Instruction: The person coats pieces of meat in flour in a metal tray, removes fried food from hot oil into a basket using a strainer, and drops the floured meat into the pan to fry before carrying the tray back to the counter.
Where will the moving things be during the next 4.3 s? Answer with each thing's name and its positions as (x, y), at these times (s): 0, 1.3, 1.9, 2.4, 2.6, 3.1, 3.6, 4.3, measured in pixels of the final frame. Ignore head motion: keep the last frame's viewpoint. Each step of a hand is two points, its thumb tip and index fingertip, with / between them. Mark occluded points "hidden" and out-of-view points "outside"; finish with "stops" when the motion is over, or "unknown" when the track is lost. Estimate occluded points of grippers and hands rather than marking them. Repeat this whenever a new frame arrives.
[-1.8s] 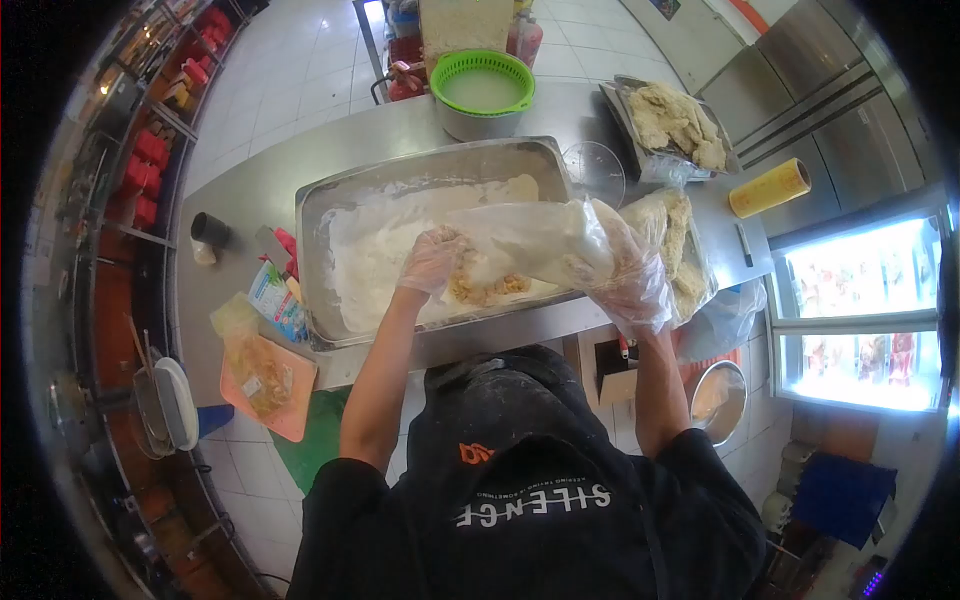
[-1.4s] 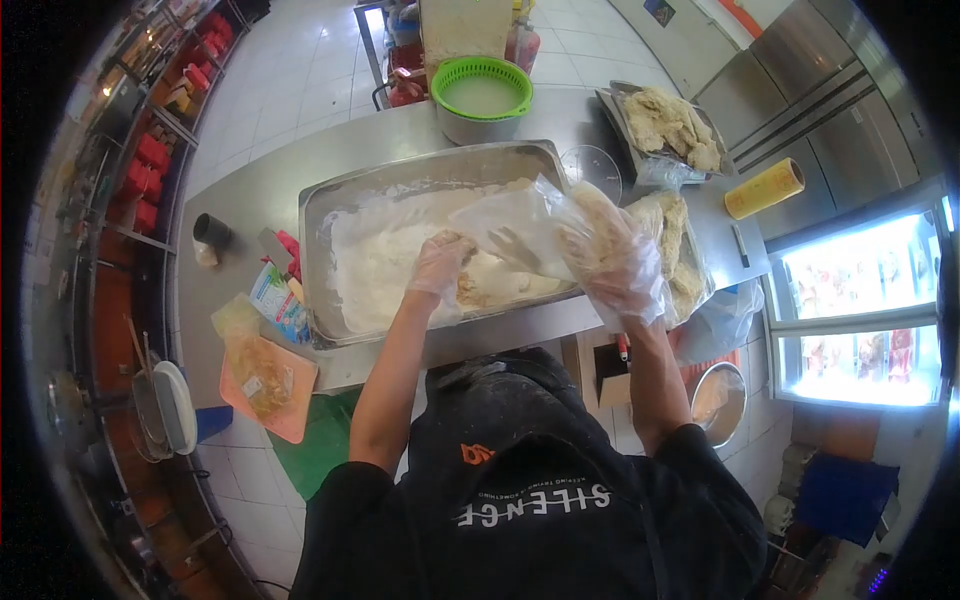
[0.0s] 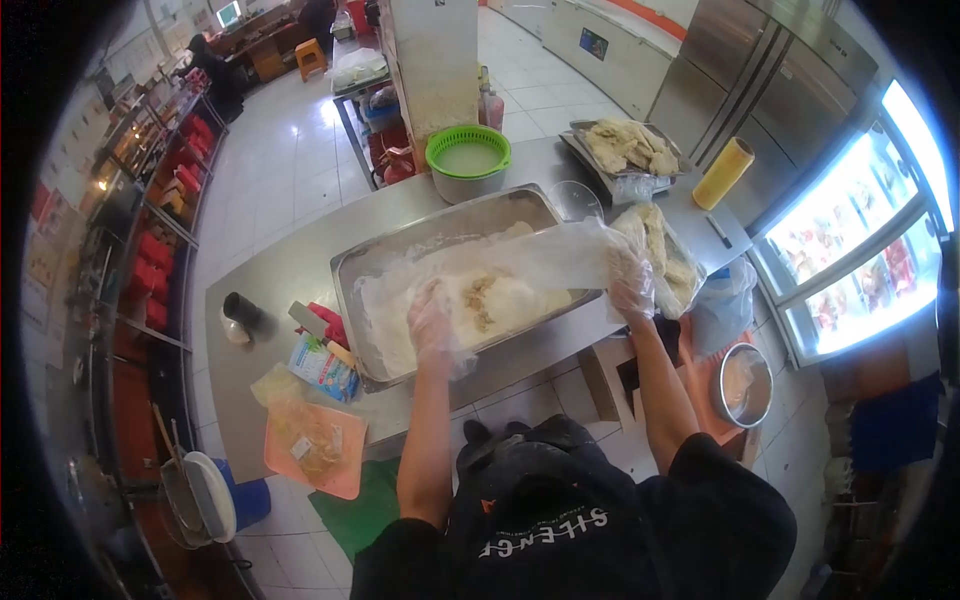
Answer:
clear plastic bag: (562, 255) (448, 493) (381, 525) (381, 525) hidden hidden hidden hidden
pieces of raw meat: (480, 300) (480, 300) (480, 300) (480, 300) (487, 297) (517, 305) (503, 311) (505, 308)
left hand: (442, 289)/(440, 282) (523, 573)/(522, 568) (305, 530)/(306, 509) (422, 305)/(432, 302) (442, 299)/(456, 304) (495, 305)/(507, 308) (474, 300)/(481, 308) (489, 293)/(509, 291)
right hand: (616, 256)/(615, 243) (401, 490)/(411, 491) (363, 463)/(367, 460) (519, 294)/(525, 286) (504, 278)/(519, 272) (504, 268)/(506, 271) (479, 274)/(483, 272) (522, 293)/(521, 286)

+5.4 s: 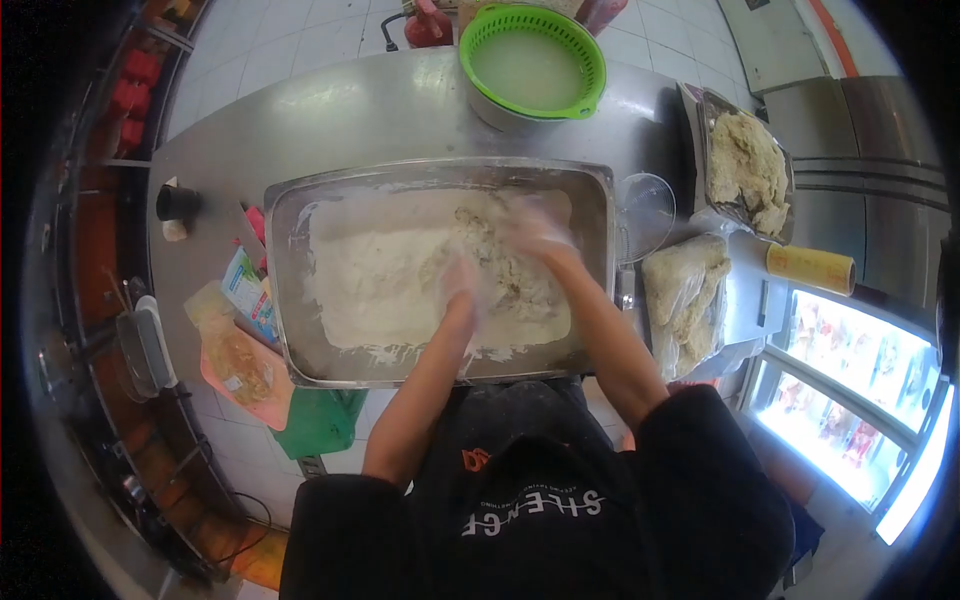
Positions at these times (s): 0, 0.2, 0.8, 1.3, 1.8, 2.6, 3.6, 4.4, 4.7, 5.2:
pieces of raw meat: (502, 261) (505, 270) (517, 292) (507, 288) (497, 292) (511, 275) (506, 277) (514, 301) (508, 282) (509, 285)
left hand: (461, 252)/(474, 252) (458, 243)/(478, 238) (486, 269)/(508, 275) (465, 280)/(471, 277) (448, 271)/(463, 271) (492, 263)/(513, 261) (486, 278)/(495, 273) (474, 276)/(494, 287) (496, 272)/(522, 280) (476, 297)/(483, 294)
right hand: (499, 220)/(507, 210) (488, 242)/(495, 230) (534, 265)/(529, 265) (539, 275)/(537, 269) (472, 265)/(474, 238) (523, 269)/(518, 256) (515, 241)/(531, 221) (535, 281)/(537, 269) (513, 280)/(513, 272) (547, 271)/(547, 254)

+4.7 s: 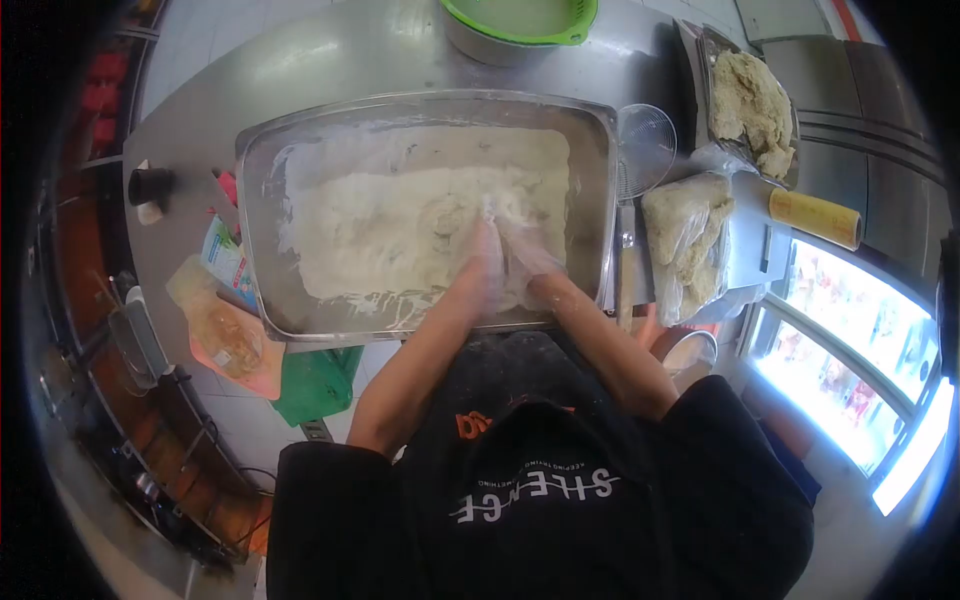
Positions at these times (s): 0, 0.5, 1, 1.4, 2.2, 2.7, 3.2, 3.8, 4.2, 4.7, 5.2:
pieces of raw meat: (499, 222) (501, 223) (495, 235) (504, 233) (504, 244) (507, 238) (498, 233) (494, 217) (486, 239) (501, 221) (495, 229)
left hand: (485, 210)/(514, 217) (465, 238)/(473, 234) (457, 204)/(462, 215) (471, 204)/(489, 213) (468, 233)/(470, 228) (478, 224)/(497, 225) (450, 184)/(452, 192) (466, 195)/(481, 200) (465, 212)/(479, 224) (473, 229)/(478, 212) (460, 176)/(460, 185)
right hand: (504, 218)/(504, 209) (541, 205)/(541, 187) (493, 179)/(506, 171) (505, 191)/(506, 198) (531, 224)/(530, 211) (532, 229)/(520, 220) (493, 158)/(511, 143) (494, 188)/(497, 186) (497, 218)/(513, 201) (519, 241)/(515, 226) (482, 188)/(499, 173)

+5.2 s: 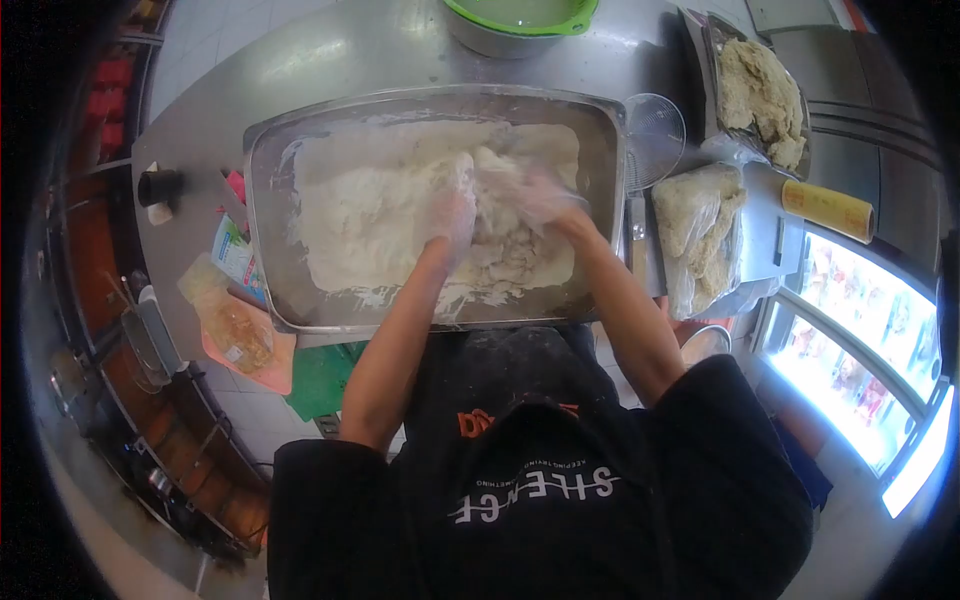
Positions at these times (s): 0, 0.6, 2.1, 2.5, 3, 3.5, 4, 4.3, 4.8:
pieces of raw meat: (502, 222) (510, 232) (496, 228) (511, 235) (507, 223) (502, 225) (495, 241) (488, 247) (498, 237)
left hand: (466, 170)/(467, 179) (470, 215)/(481, 218) (473, 205)/(483, 216) (470, 233)/(473, 228) (485, 214)/(512, 215) (477, 208)/(474, 209) (468, 178)/(462, 172) (449, 194)/(452, 202) (454, 231)/(460, 233)
right hand: (487, 180)/(506, 166) (542, 195)/(539, 197) (502, 207)/(522, 187) (524, 232)/(535, 204) (512, 240)/(529, 220) (538, 204)/(556, 198) (489, 158)/(490, 135) (497, 186)/(513, 166) (528, 226)/(530, 207)

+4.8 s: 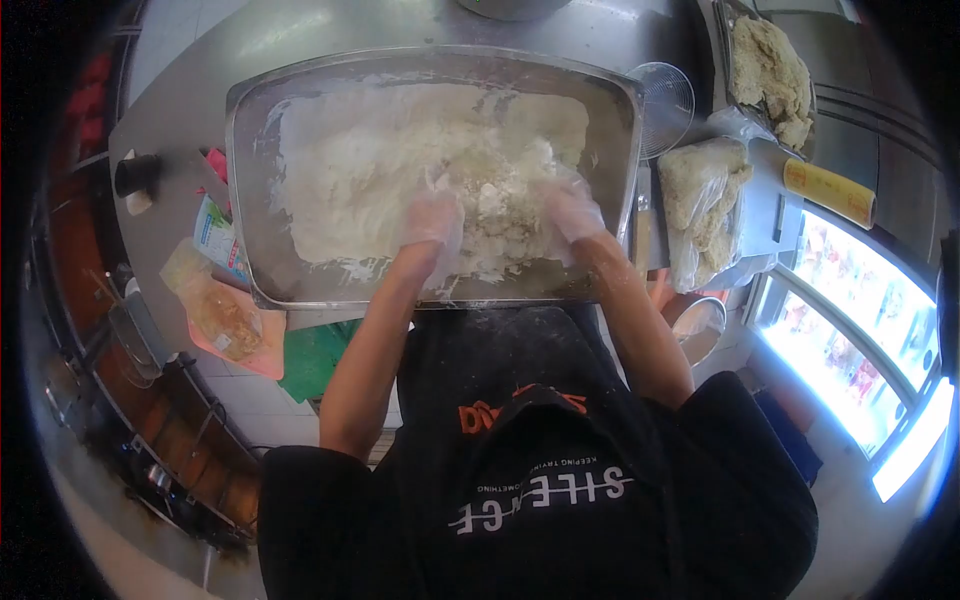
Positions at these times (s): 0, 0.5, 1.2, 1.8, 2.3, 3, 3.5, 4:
pieces of raw meat: (499, 206) (499, 214) (497, 188) (497, 173) (510, 199) (520, 211) (495, 220) (488, 220)
left hand: (452, 200)/(457, 202) (481, 194)/(489, 190) (468, 191)/(491, 197) (477, 157)/(473, 155) (467, 178)/(469, 178) (491, 200)/(497, 186) (426, 175)/(438, 174) (454, 187)/(467, 192)
right hand: (534, 195)/(535, 175) (505, 201)/(520, 173) (502, 194)/(506, 190) (513, 116)/(540, 110) (547, 172)/(543, 157) (548, 195)/(543, 177) (483, 165)/(490, 143) (484, 204)/(489, 175)

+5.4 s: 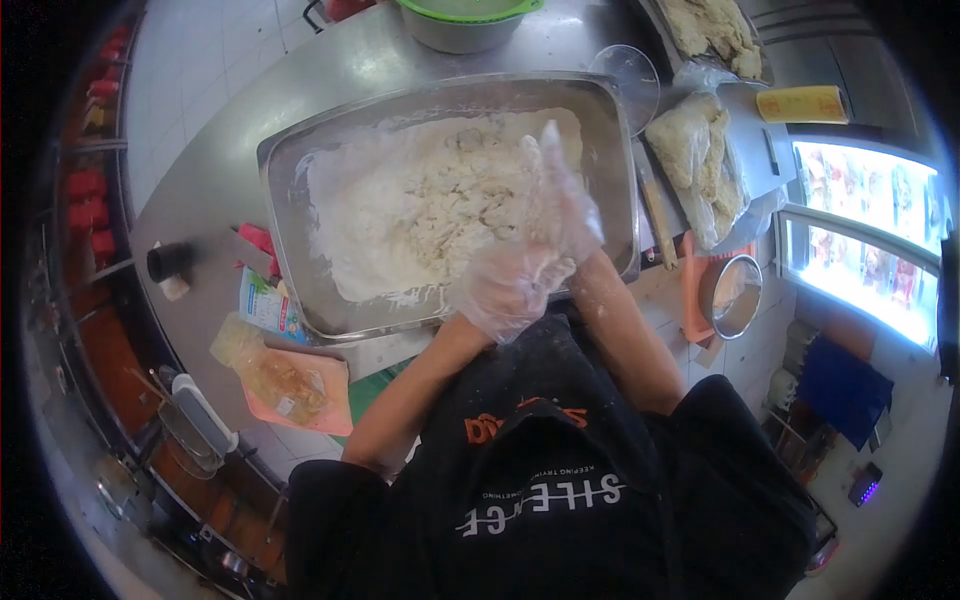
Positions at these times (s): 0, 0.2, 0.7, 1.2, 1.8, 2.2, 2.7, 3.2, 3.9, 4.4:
pieces of raw meat: (468, 202) (468, 202) (406, 229) (435, 207) (442, 204) (457, 204) (453, 211) (444, 200) stops
left hand: (562, 271)/(554, 272) (532, 281)/(528, 279) (377, 262)/(372, 257) (415, 249)/(406, 246) (399, 259)/(390, 254) (398, 267)/(390, 266) (402, 264)/(393, 261) (394, 263)/(384, 257) stops
right hand: (535, 166)/(518, 143) (469, 206)/(477, 168) (508, 225)/(495, 182) (496, 170)/(483, 151) (544, 184)/(527, 152) (564, 188)/(549, 164) (562, 191)/(554, 180) (437, 255)/(425, 240) (507, 238)/(492, 225) (485, 175)/(472, 163)

